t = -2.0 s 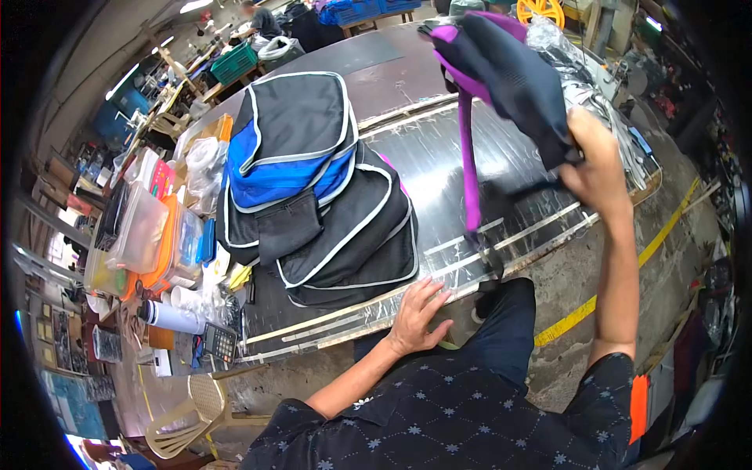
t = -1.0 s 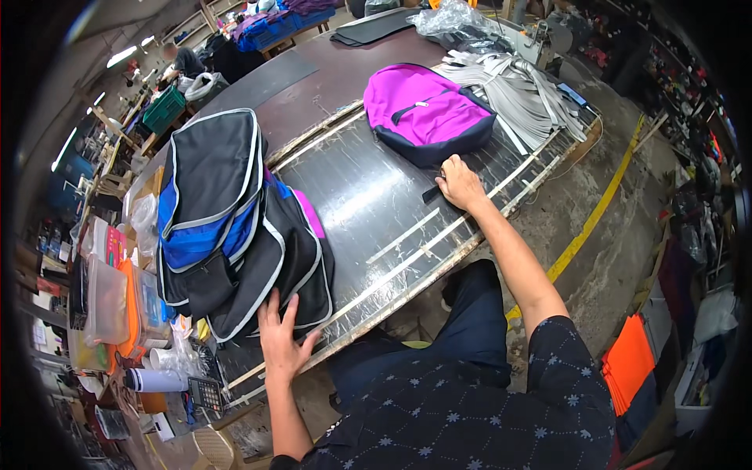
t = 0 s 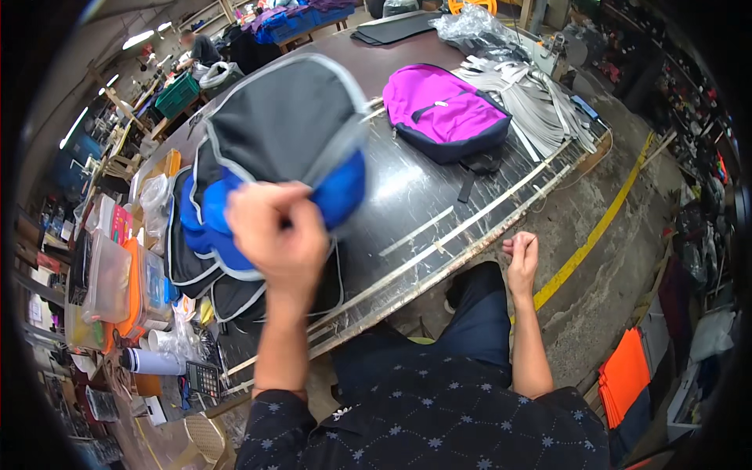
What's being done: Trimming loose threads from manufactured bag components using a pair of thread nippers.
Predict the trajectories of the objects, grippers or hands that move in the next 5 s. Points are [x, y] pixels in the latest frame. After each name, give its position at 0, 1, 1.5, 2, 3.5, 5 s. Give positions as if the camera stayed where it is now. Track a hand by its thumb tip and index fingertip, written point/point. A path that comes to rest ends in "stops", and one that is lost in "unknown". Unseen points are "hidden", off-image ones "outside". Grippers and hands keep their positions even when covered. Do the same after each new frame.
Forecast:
black and blue inside-out bag with grey piping: [286, 147] [408, 222] [401, 227] [407, 241] [425, 223] [400, 234]
thread nippers: [512, 241] [497, 235] [492, 237] hidden [555, 239] [480, 253]
left hand: [293, 189]/[300, 187] [369, 252]/[372, 262] [339, 267]/[347, 271] [366, 289]/[362, 271] [370, 220]/[361, 232] [450, 239]/[447, 231]
right hand: [518, 236]/[514, 240] [476, 233]/[491, 229] [467, 234]/[483, 234] [483, 240]/[501, 252] [533, 220]/[537, 239] [458, 247]/[450, 246]

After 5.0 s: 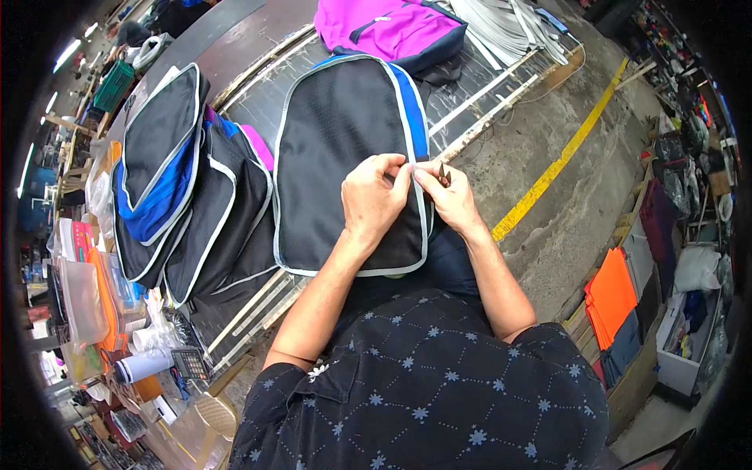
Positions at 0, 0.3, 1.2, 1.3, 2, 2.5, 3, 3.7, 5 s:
black and blue inside-out bag with grey piping: [349, 164] [349, 164] [348, 165] [348, 165] [347, 165] [349, 165] [353, 168] [346, 148] [359, 113]
thread nippers: [443, 176] [436, 180] [412, 167] [413, 166] [424, 175] [410, 179] [429, 156] [463, 119] [411, 190]
left hand: [405, 163]/[400, 154] [404, 158]/[401, 162] [393, 162]/[396, 167] [394, 162]/[397, 166] [389, 162]/[394, 166] [395, 164]/[399, 171] [295, 196]/[308, 216] [275, 228]/[285, 238] [351, 199]/[332, 186]
right hand: [416, 172]/[407, 170] [414, 175]/[407, 172] [415, 172]/[419, 159] [415, 171]/[419, 160] [420, 177]/[426, 165] [416, 177]/[421, 173] [418, 180]/[424, 176] [437, 102]/[441, 95] [384, 187]/[386, 199]

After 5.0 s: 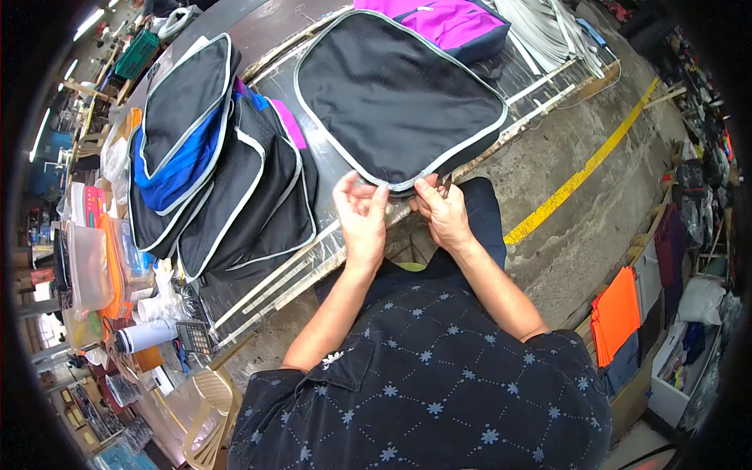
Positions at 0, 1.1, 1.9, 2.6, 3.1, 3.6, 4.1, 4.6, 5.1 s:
thread nippers: [444, 184] [440, 188] [435, 191] [436, 193] [442, 193] [433, 196] [443, 192] [449, 176] [449, 181]
left hand: [382, 186]/[364, 171] [405, 174]/[402, 173] [406, 173]/[403, 175] [402, 172]/[400, 173] [402, 184]/[403, 170] [403, 181]/[400, 178] [392, 176]/[394, 177] [378, 186]/[378, 178] [397, 200]/[392, 198]
right hand: [417, 178]/[418, 190] [432, 190]/[444, 176] [428, 192]/[437, 183] [428, 195]/[436, 184] [435, 195]/[444, 185] [426, 198]/[437, 189] [430, 190]/[441, 185] [428, 178]/[430, 184] [427, 178]/[429, 189]

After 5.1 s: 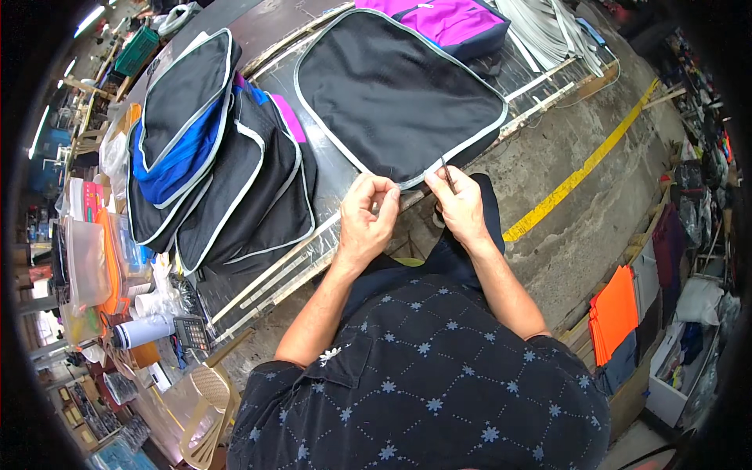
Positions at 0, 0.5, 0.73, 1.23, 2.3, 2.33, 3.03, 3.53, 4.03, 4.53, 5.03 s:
thread nippers: [448, 175] [445, 179] [444, 182] [443, 182] [434, 196] [435, 195] [432, 191] [426, 205] [420, 207] [420, 208] [428, 191]
left hand: [395, 193]/[391, 191] [401, 192]/[401, 181] [401, 186]/[399, 187] [407, 188]/[408, 174] [397, 177]/[399, 183] [390, 175]/[394, 183] [391, 188]/[392, 179] [392, 196]/[391, 196] [395, 200]/[393, 198] [388, 199]/[388, 203] [374, 181]/[375, 171]
right hand: [426, 172]/[428, 183] [424, 178]/[425, 184] [425, 179]/[426, 184] [425, 181]/[428, 186] [421, 194]/[431, 186] [422, 194]/[432, 187] [412, 189]/[415, 193] [415, 207]/[429, 193] [412, 208]/[420, 197] [409, 210]/[417, 198] [401, 190]/[404, 195]

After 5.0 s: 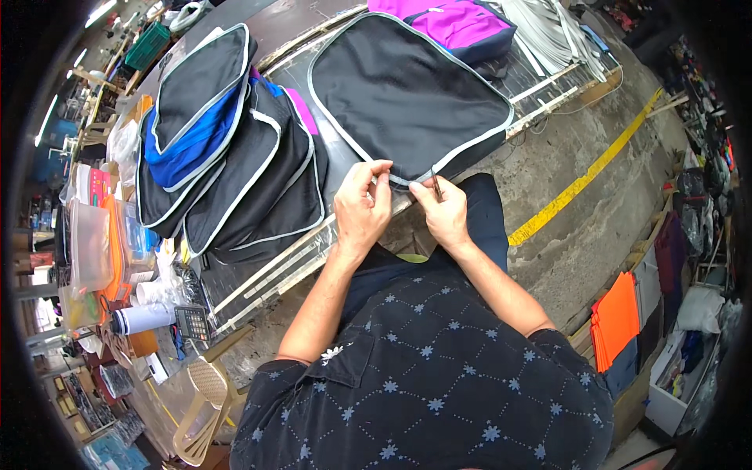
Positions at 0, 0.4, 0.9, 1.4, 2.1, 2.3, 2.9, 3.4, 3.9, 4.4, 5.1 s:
thread nippers: [436, 186] [453, 174] [454, 181] [452, 192] [430, 200] [461, 201] [451, 192] [439, 208] [453, 208] [472, 201] [455, 195]
left hand: [384, 173]/[386, 163] [411, 168]/[412, 157] [408, 176]/[407, 165] [407, 178]/[407, 177] [401, 184]/[401, 184] [401, 189]/[398, 186] [421, 210]/[417, 206] [422, 212]/[417, 209] [415, 198]/[419, 206] [415, 205]/[416, 210] [418, 165]/[441, 180]
right hand: [410, 184]/[412, 189] [429, 174]/[430, 182] [433, 178]/[435, 187] [437, 192]/[456, 179] [423, 200]/[434, 195] [445, 194]/[454, 182] [434, 190]/[434, 193] [432, 211]/[443, 197] [438, 209]/[451, 194] [454, 199]/[471, 185] [441, 200]/[459, 189]

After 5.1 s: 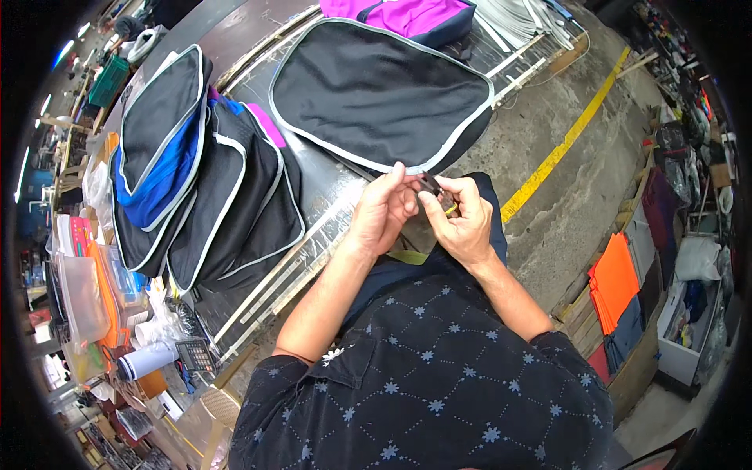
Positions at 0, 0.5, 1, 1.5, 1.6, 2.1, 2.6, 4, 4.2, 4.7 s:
black and blue inside-out bag with grey piping: [381, 98] [383, 98] [382, 102] [386, 111] [384, 112] [384, 112] [386, 111] [386, 117] stops
thread nippers: [436, 188] [439, 187] [454, 170] [456, 146] [456, 178] [439, 180] [459, 175] [459, 212] [450, 211] [489, 179]
left hand: [392, 162]/[419, 173] [400, 166]/[425, 175] [405, 191]/[397, 171] [415, 166]/[421, 167] [409, 161]/[416, 161] [414, 166]/[419, 163] [414, 167]/[419, 167] [420, 196]/[422, 194] [420, 199]/[422, 196] [354, 189]/[365, 212]
right hand: [422, 194]/[439, 181] [429, 186]/[444, 173] [448, 171]/[441, 155] [438, 146]/[450, 125] [436, 171]/[450, 152] [426, 183]/[440, 167] [442, 177]/[458, 150] [445, 209]/[455, 193] [441, 210]/[447, 194] [470, 172]/[486, 159]

